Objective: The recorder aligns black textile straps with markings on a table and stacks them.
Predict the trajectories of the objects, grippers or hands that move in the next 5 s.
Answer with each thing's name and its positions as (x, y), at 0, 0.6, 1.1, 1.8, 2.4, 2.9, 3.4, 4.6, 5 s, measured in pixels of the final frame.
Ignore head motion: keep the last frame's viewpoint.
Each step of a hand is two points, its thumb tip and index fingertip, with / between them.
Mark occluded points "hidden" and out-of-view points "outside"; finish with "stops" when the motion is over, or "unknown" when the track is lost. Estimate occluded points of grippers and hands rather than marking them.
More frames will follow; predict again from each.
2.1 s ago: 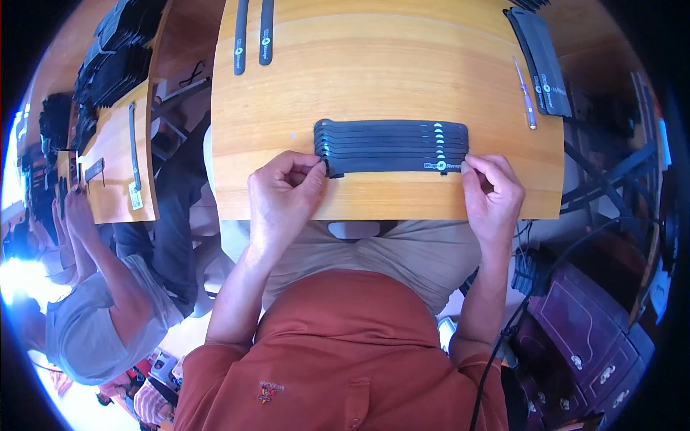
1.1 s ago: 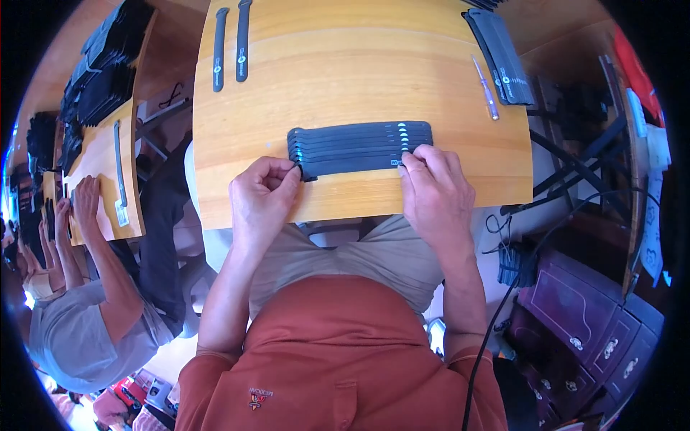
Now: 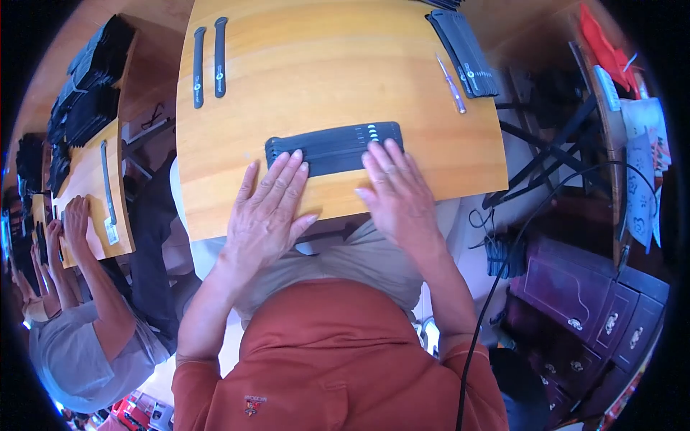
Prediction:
black textile strap with logo: (220, 57) (220, 57) (228, 49) (259, 235) (308, 200) (335, 185) (339, 175) stops
left hand: (313, 215)/(302, 166) (289, 222)/(280, 175) (294, 223)/(282, 178) (242, 192)/(260, 151) (242, 198)/(244, 186) (277, 196)/(278, 189) (275, 187)/(275, 180) (275, 187)/(273, 187) (276, 186)/(275, 187)
right hand: (356, 194)/(362, 161) (343, 151)/(351, 131) (247, 88)/(249, 79) (319, 257)/(319, 251) (391, 208)/(391, 195) (408, 180)/(405, 169) (407, 168)/(406, 158) stops

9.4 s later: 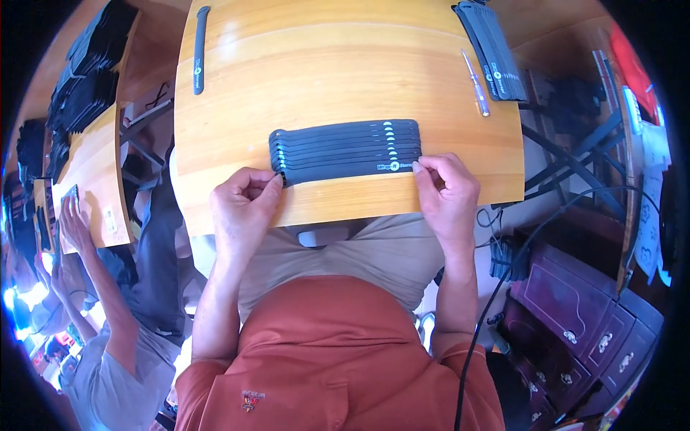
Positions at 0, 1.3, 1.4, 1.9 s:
left hand: (276, 179)/(274, 181) (273, 182)/(266, 173) (282, 186)/(273, 168) (352, 218)/(344, 165)
right hand: (419, 165)/(422, 163) (422, 171)/(427, 164) (423, 174)/(430, 164) (385, 191)/(394, 167)

